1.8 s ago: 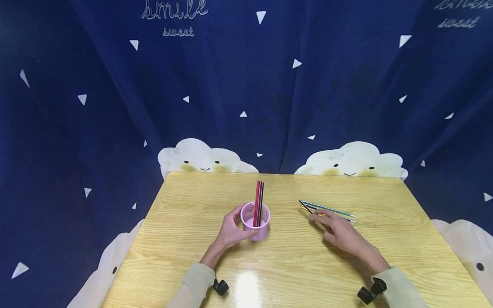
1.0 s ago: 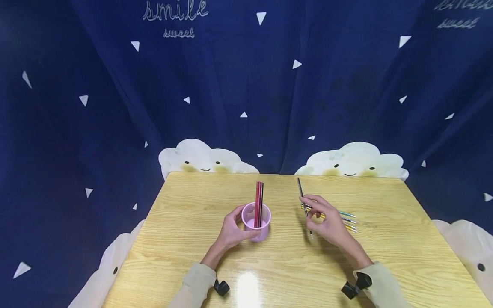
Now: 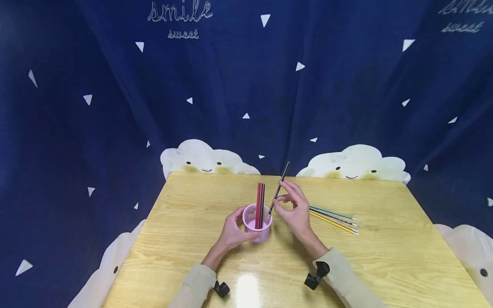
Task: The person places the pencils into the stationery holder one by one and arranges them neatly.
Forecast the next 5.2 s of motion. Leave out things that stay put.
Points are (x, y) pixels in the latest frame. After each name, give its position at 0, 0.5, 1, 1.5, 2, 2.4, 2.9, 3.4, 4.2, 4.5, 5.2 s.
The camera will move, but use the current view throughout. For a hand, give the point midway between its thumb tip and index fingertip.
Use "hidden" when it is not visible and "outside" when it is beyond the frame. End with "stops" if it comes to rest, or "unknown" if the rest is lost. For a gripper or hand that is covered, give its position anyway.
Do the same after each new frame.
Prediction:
black pencil: (278, 190) (271, 198) (269, 202) (264, 206) stops
yellow pencil: (332, 222) (332, 222) (332, 222) (332, 222) (332, 222) (332, 222) (332, 222) (324, 220) (321, 222) stops
right hand: (279, 192) (271, 203) (270, 207) (267, 211) (275, 213) (289, 219) (312, 223) (316, 223) (315, 225) (315, 226) (319, 228)

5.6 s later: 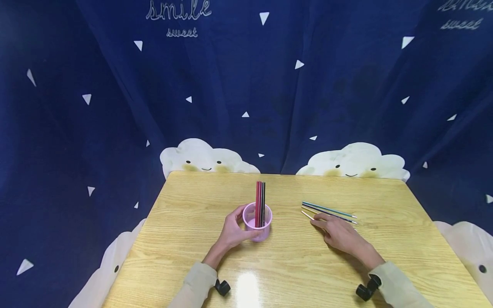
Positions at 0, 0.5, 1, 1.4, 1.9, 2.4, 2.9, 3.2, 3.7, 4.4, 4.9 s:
yellow pencil: (319, 222) (319, 222) (317, 221) (313, 217) (308, 215) (297, 200) (286, 188) (278, 188) (269, 196) (265, 204) (264, 204)
right hand: (320, 226) (320, 226) (319, 226) (316, 223) (308, 214) (297, 198) (288, 187) (280, 188) (271, 195) (267, 204) (270, 205)

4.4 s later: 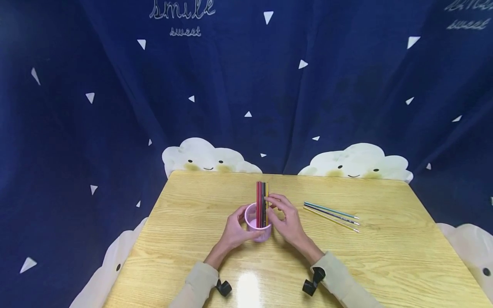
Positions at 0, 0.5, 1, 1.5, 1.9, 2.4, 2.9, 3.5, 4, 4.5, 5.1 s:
yellow pencil: (331, 219) (331, 219) (331, 219) (331, 219) (331, 219) (326, 219) (323, 220) (321, 220) (321, 220) (317, 217) (312, 210)
right hand: (269, 204) (272, 205) (288, 207) (303, 216) (314, 218) (317, 220) (321, 221) (322, 221) (323, 221) (320, 220) (312, 209)

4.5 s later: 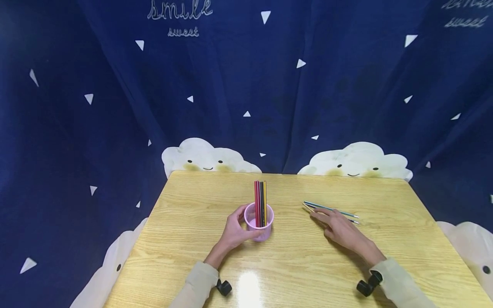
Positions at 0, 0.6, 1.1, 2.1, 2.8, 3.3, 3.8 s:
yellow pencil: (317, 216) (312, 209) (300, 196) (270, 198) (266, 204) (262, 203) (262, 203)
right hand: (320, 219) (312, 208) (301, 194) (273, 196) (269, 202) (280, 202) (304, 206)

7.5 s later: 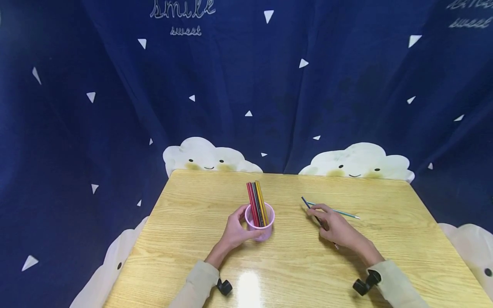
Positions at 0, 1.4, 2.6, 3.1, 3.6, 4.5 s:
dark blue pencil: (318, 221) (274, 190) (266, 203) stops
right hand: (315, 219) (276, 191) (272, 204) (289, 207) (309, 209) (318, 211)

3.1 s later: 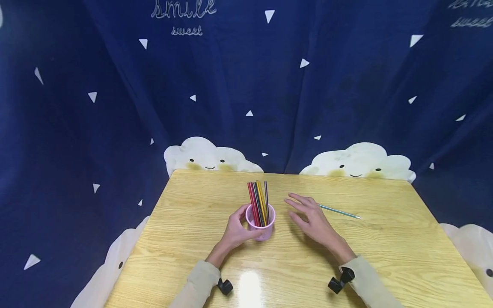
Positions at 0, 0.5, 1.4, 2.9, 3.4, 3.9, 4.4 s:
teal pencil: (334, 210) (334, 210) (327, 213) (311, 212) (292, 209) (290, 205) (292, 190)
right hand: (290, 207) (309, 209) (319, 211) (309, 203) (287, 207) (290, 208) (294, 184)

